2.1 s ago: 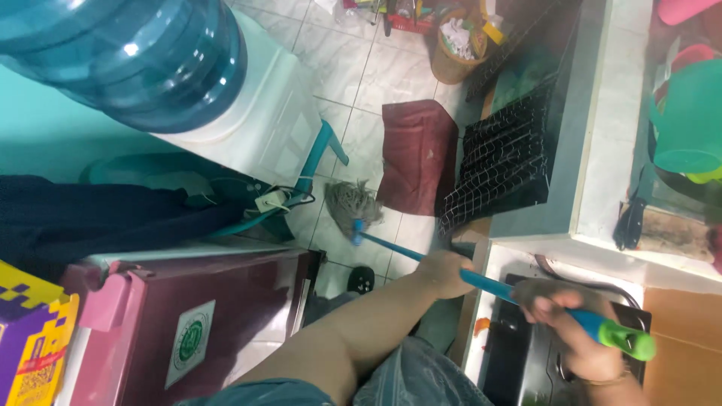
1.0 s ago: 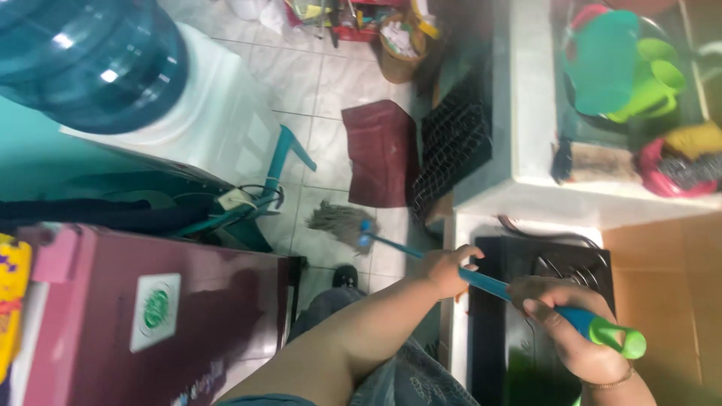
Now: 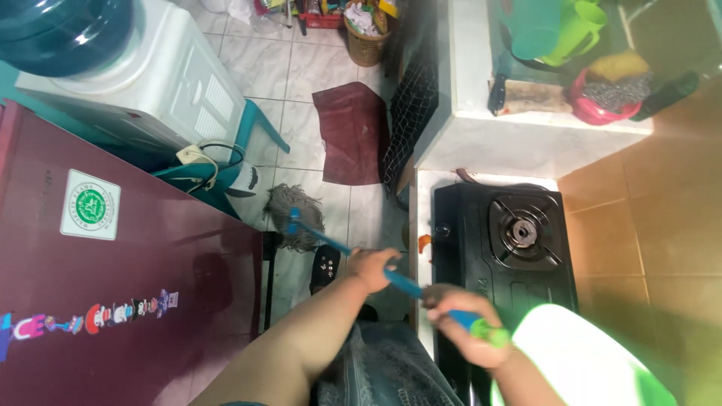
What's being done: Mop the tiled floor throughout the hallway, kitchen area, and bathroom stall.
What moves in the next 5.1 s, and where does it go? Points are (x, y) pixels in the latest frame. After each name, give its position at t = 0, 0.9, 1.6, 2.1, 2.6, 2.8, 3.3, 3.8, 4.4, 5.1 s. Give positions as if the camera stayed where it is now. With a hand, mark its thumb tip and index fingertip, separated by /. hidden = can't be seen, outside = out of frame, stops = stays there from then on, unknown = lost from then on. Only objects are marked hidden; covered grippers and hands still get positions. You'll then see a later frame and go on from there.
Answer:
blue-handled string mop: (343, 249) (327, 289) (376, 328) outside outside outside outside outside outside outside
left hand: (391, 270)/(396, 258) (388, 318)/(391, 305) (433, 366)/(435, 352) outside outside outside outside (311, 398)/(313, 391) (318, 402)/(312, 400) (332, 386)/(322, 390)
right hand: (431, 322)/(437, 316) (418, 364)/(428, 373) outside outside outside outside outside outside outside outside

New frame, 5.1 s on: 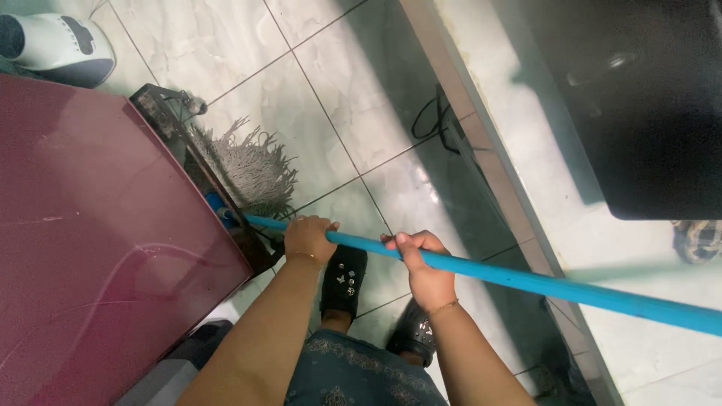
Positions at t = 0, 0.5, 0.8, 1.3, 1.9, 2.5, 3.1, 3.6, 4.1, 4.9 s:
blue-handled string mop: (363, 244) (507, 285) outside hidden hidden hidden hidden hidden hidden hidden
left hand: (337, 223)/(327, 236) (494, 260)/(470, 253) outside unknown
right hand: (406, 239)/(404, 250) (676, 366)/(670, 369) unknown

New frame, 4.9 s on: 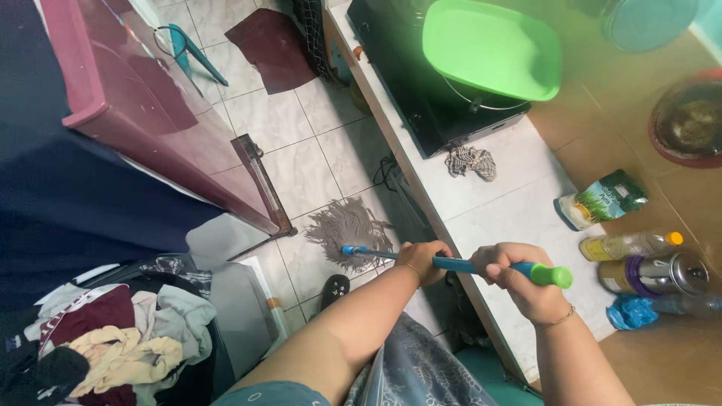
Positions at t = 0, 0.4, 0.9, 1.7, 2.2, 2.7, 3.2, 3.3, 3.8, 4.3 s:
blue-handled string mop: (393, 255) (332, 282) (353, 235) (326, 184) (325, 146) (352, 131) (337, 138) (332, 128) (352, 114) (356, 120)
left hand: (446, 263)/(446, 259) (387, 282)/(387, 273) (406, 249)/(407, 238) (317, 175)/(312, 168) (307, 160)/(294, 159) (311, 182)/(297, 184) (315, 185)/(301, 187) (315, 179)/(301, 181) (333, 137)/(318, 137) (331, 138)/(316, 138)
right hand: (489, 270)/(507, 282) (436, 292)/(449, 301) (426, 296)/(444, 298) (420, 186)/(426, 194) (388, 148)/(391, 149) (425, 111)/(431, 111) (405, 157)/(409, 153) (390, 140)/(393, 138) (405, 107)/(408, 109) (425, 103)/(427, 106)

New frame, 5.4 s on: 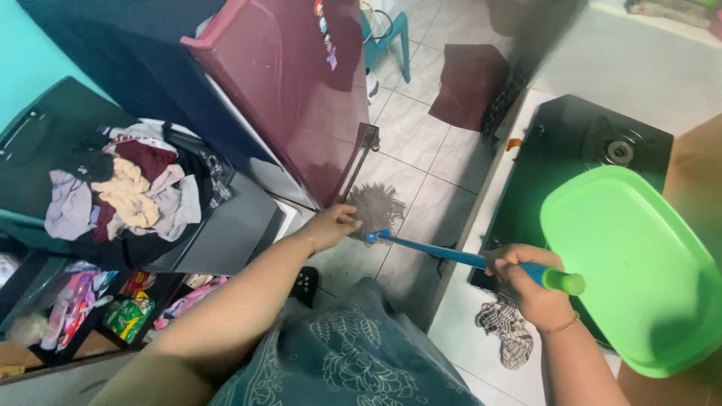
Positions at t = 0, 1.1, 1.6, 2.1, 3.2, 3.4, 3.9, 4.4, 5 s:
blue-handled string mop: (434, 250) (249, 228) (320, 267) (252, 258) (188, 373) (199, 309) (183, 336) outside (133, 335)
left hand: (363, 228)/(355, 211) (311, 283)/(303, 281) (335, 352)/(327, 339) (281, 322)/(279, 318) outside (224, 381)/(221, 367) outside/(191, 392) outside (167, 394)/(169, 389)
right hand: (502, 265)/(507, 279) (267, 268)/(276, 287) (226, 333)/(225, 355) (213, 366)/(210, 388) outside outside outside outside outside

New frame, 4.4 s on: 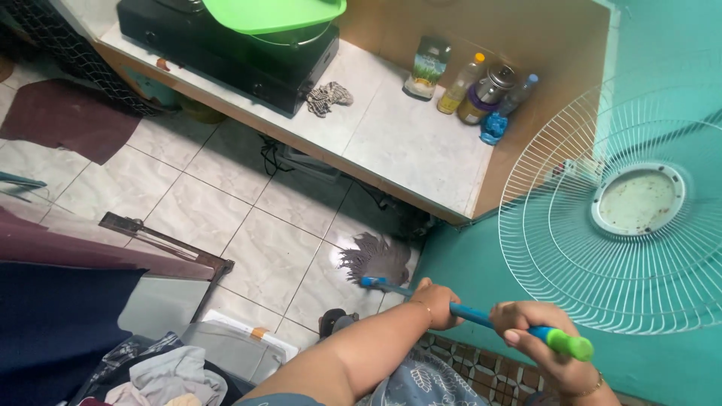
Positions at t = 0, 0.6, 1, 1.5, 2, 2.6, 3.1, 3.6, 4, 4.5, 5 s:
blue-handled string mop: (407, 293) (339, 313) (406, 327) (454, 367) (448, 365) outside outside outside outside outside outside
left hand: (459, 320)/(451, 322) (395, 317)/(392, 320) (459, 332)/(451, 336) (516, 367)/(506, 372) (508, 365)/(502, 362) outside outside outside outside outside outside
right hand: (502, 337)/(526, 340) (474, 335)/(486, 339) outside outside outside outside outside outside outside outside outside

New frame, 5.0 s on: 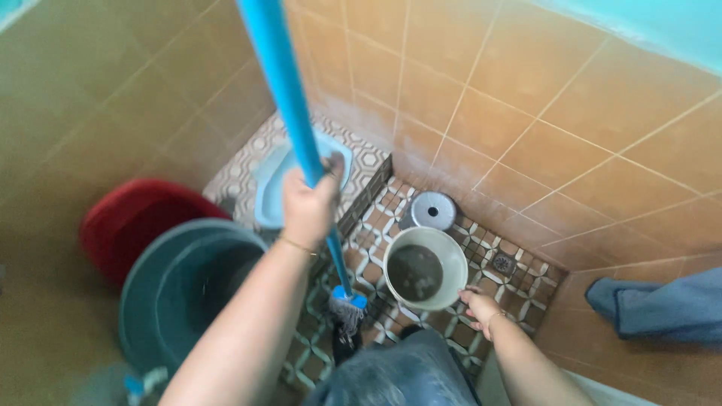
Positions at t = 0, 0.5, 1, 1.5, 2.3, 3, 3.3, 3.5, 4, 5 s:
blue-handled string mop: (314, 175) (342, 166) (363, 160) (356, 174) stops
white paint bucket: (425, 268) (425, 268) (425, 268) (411, 256) (406, 256) (449, 270) (443, 272) (441, 269) (428, 264) (387, 253)
left hand: (340, 164)/(335, 187) (359, 172)/(349, 171) (368, 173)/(360, 167) (381, 268)/(370, 256) (380, 280)/(365, 269) (376, 280)/(368, 277) (369, 285)/(362, 281) (367, 284)/(362, 281) (357, 287)/(351, 284) (299, 262)/(276, 249)
right hand: (457, 289)/(462, 284) (408, 226)/(414, 213) (440, 248)/(467, 230) (441, 264)/(451, 265) (431, 267)/(437, 267) (419, 279)/(435, 279) (417, 281)/(435, 279) (406, 277)/(425, 277) (383, 267)/(402, 266) (418, 265)/(425, 265)

